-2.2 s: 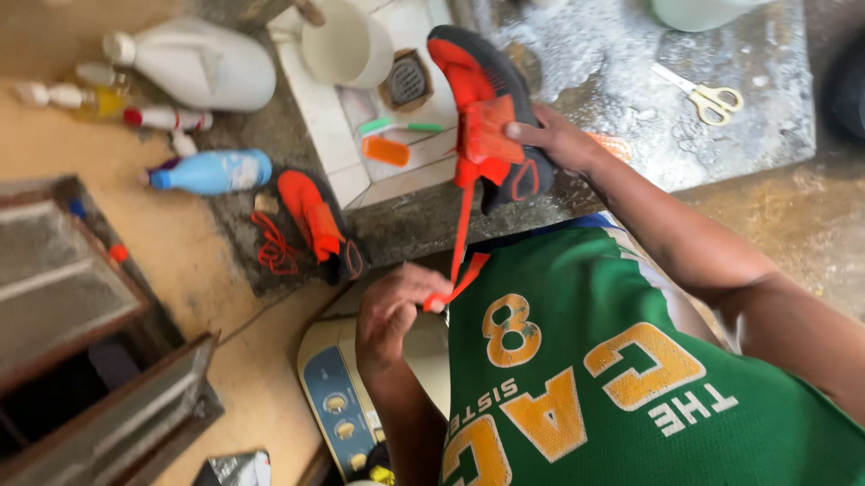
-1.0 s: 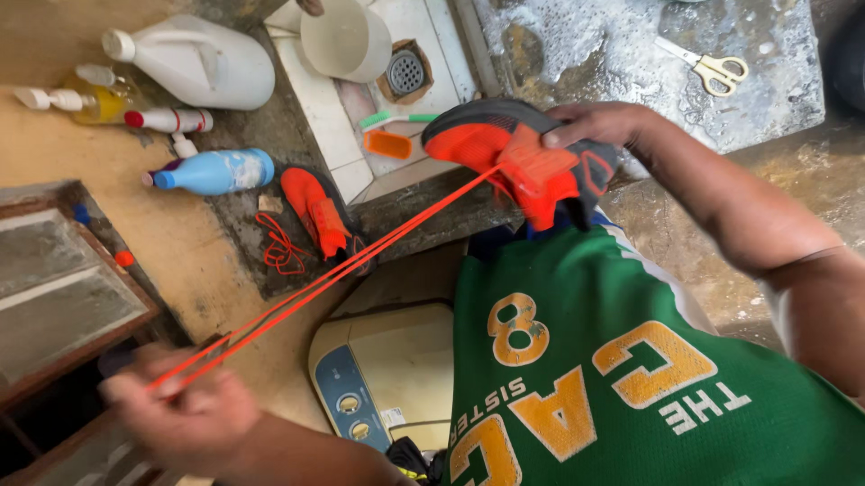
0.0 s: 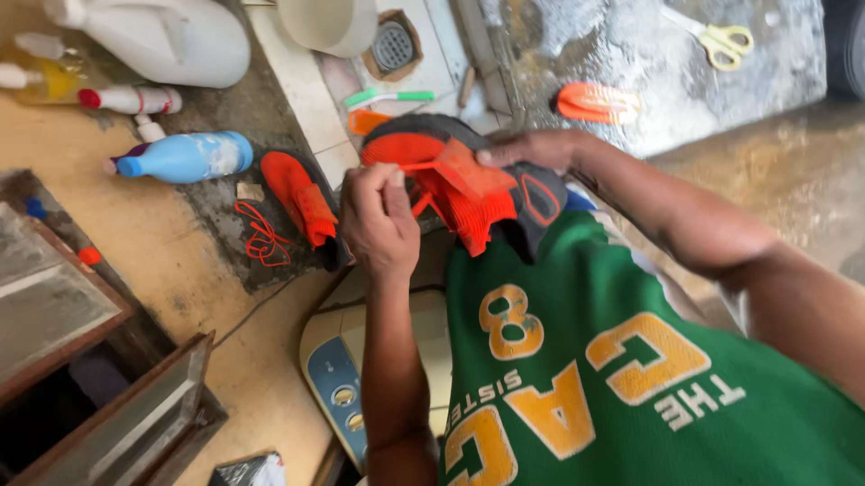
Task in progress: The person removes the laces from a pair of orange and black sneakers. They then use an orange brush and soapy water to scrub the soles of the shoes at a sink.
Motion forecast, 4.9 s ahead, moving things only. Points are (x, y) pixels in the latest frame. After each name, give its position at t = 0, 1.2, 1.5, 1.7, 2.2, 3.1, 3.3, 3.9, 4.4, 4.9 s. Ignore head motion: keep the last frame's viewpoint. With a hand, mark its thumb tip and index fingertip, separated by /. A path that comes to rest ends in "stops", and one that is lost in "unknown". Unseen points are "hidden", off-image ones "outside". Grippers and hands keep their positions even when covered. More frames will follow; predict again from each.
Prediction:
orange and black sneaker: (462, 180) (459, 156) (466, 143) (481, 132) (487, 125) (427, 138) (420, 134) (428, 136) (416, 158) (445, 184)
orange shoelace: (416, 182) (375, 177) (422, 181) (416, 189) (251, 289) (244, 227) stops
left hand: (395, 167)/(391, 161) (339, 174)/(332, 158) (418, 184)/(413, 168) (390, 181)/(390, 189) (160, 342)/(188, 345) (426, 185)/(417, 186) (420, 177)/(408, 160) (382, 188)/(377, 182) (379, 223)/(378, 218) (476, 229)/(463, 196)
right hand: (484, 150)/(471, 162) (492, 131)/(465, 146) (506, 115)/(474, 138) (529, 98)/(480, 114) (531, 104)/(484, 117) (443, 173)/(437, 136) (442, 186)/(429, 132) (454, 195)/(429, 152) (476, 128)/(459, 98) (508, 138)/(483, 104)

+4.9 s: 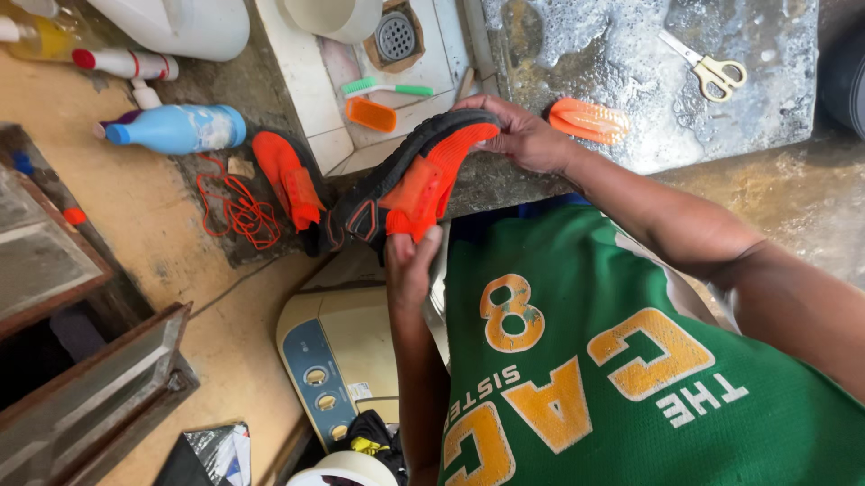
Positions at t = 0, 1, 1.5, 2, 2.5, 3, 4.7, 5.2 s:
orange and black sneaker: (412, 182) (428, 153) (416, 156) (382, 209) (401, 169) (409, 185) (389, 200) (380, 193)
orange scrub brush with handle: (589, 121) (589, 121) (589, 121) (589, 121) (589, 121) (551, 112) (574, 62) (574, 62)
left hand: (435, 227)/(428, 196) (347, 177)/(407, 150) (346, 178)/(399, 141) (363, 182)/(405, 167) (425, 221)/(334, 148) (418, 236)/(350, 189) (414, 247)/(336, 214) (411, 237)/(332, 203)
right hand: (478, 146)/(456, 111) (465, 99)/(446, 87) (428, 150)/(417, 111) (434, 206)/(373, 143) (455, 191)/(408, 121) (510, 130)/(513, 76) outside outside

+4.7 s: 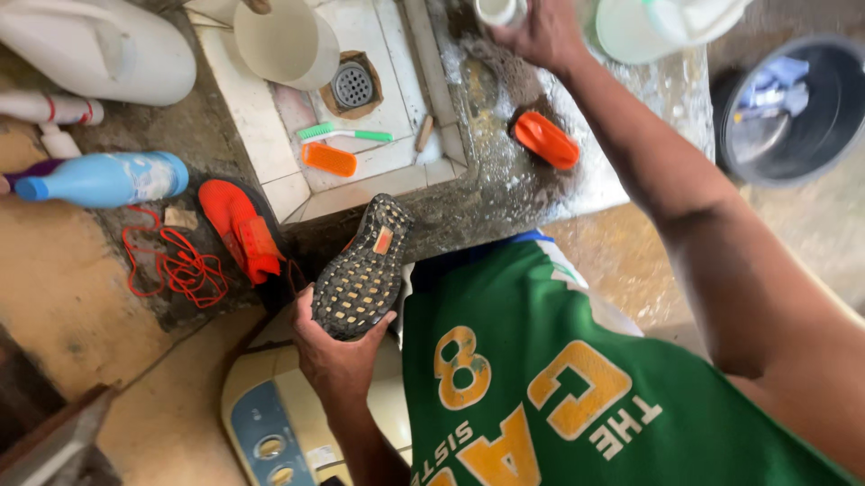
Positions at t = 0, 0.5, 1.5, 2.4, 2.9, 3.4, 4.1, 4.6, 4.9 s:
orange scrub brush with handle: (546, 140) (546, 140) (546, 140) (546, 140) (546, 140) (546, 140) (441, 129) (415, 117) (401, 110)
small white plastic cup: (499, 9) (494, 27) (492, 46) (485, 46) hidden hidden hidden outside hidden
left hand: (393, 317)/(308, 289) (390, 308)/(304, 278) (388, 300)/(304, 268) (395, 300)/(314, 266) (396, 299)/(315, 266) (398, 303)/(319, 262) (395, 299)/(314, 261) (398, 293)/(318, 256) (391, 297)/(309, 257)
right hand: (493, 39)/outside (505, 50)/(502, 1) (510, 53)/(496, 11) (503, 53)/(492, 8) unknown

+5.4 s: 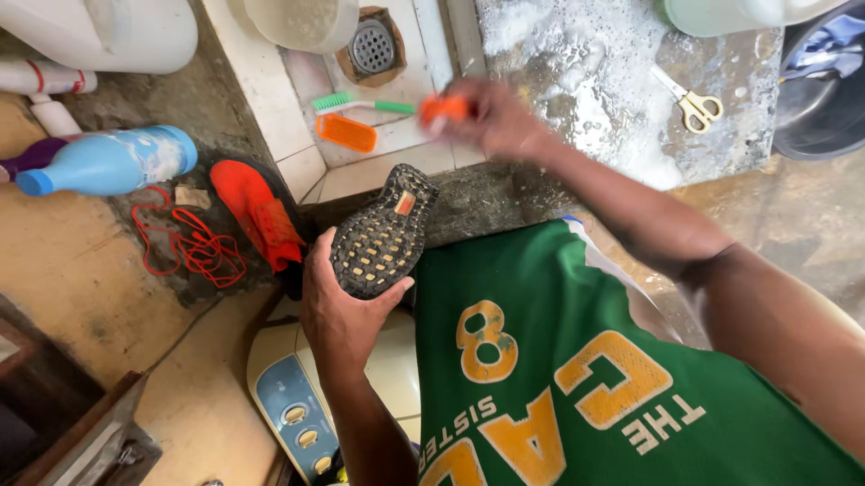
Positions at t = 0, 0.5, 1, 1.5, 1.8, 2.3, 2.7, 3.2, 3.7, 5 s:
orange and black sneaker: (384, 234) (375, 234) (380, 240) (377, 234) (384, 212) (385, 233) (372, 220) (379, 237) (372, 232) (382, 226)
orange scrub brush with handle: (449, 111) (378, 220) (388, 247) (396, 225) (389, 271) (440, 187) (397, 272) (300, 27) (280, 30) (422, 188)
right hand: (436, 132)/(439, 120) (386, 241)/(383, 216) (396, 242)/(394, 221) (388, 257)/(385, 238) (396, 269)/(389, 243) (407, 231)/(409, 211) (403, 274)/(402, 249) (318, 41)/(301, 18) (294, 52)/(311, 32) (385, 239)/(379, 222)

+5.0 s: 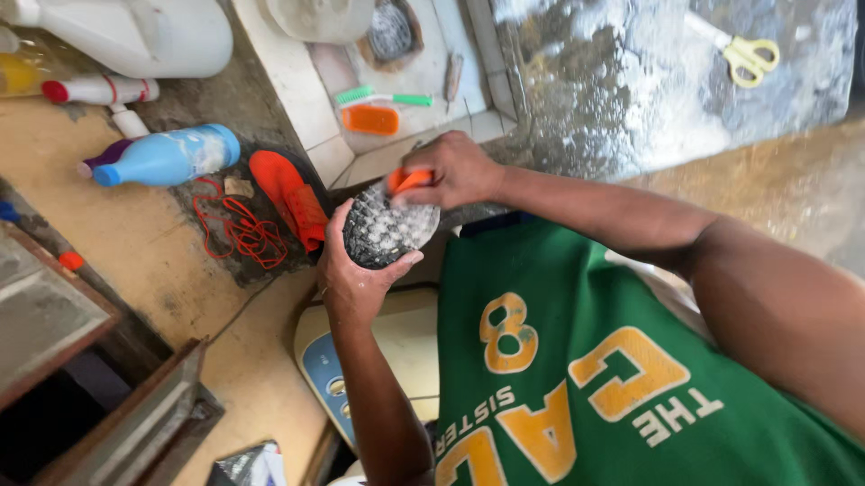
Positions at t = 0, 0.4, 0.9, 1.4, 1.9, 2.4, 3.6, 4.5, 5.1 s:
orange and black sneaker: (392, 219) (378, 207) (390, 227) (404, 218) (397, 191) (394, 228) (400, 223) (395, 225) (390, 227)
orange scrub brush with handle: (412, 181) (390, 241) (385, 211) (434, 133) (381, 247) (443, 190) (376, 233) (555, 98) (561, 76)
left hand: (419, 262)/(347, 211) (404, 252)/(335, 208) (415, 270)/(351, 218) (421, 275)/(354, 222) (416, 262)/(347, 219) (417, 267)/(346, 220) (421, 268)/(349, 210) (422, 274)/(350, 228) (421, 272)/(346, 230)
right hand: (392, 232)/(387, 216) (403, 259)/(412, 230) (381, 231)/(376, 213) (403, 169)/(407, 158) (393, 248)/(391, 230) (416, 229)/(416, 216) (390, 227)/(386, 212) (551, 119)/(562, 89) (541, 95)/(555, 57)

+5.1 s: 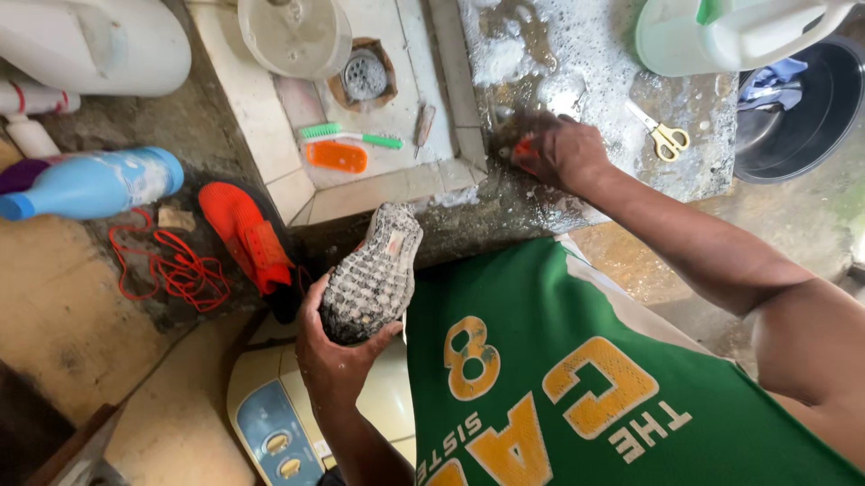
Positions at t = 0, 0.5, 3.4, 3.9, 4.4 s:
orange scrub brush with handle: (530, 149) (523, 153) (559, 162) stops
left hand: (400, 322)/(324, 274) (404, 319)/(326, 273) (412, 331)/(330, 272) (419, 333)/(342, 269) (416, 329)/(340, 263)
right hand: (511, 162)/(523, 131) (509, 169)/(509, 149) (540, 69)/(545, 12) (513, 30)/(525, 8) (536, 75)/(555, 53)

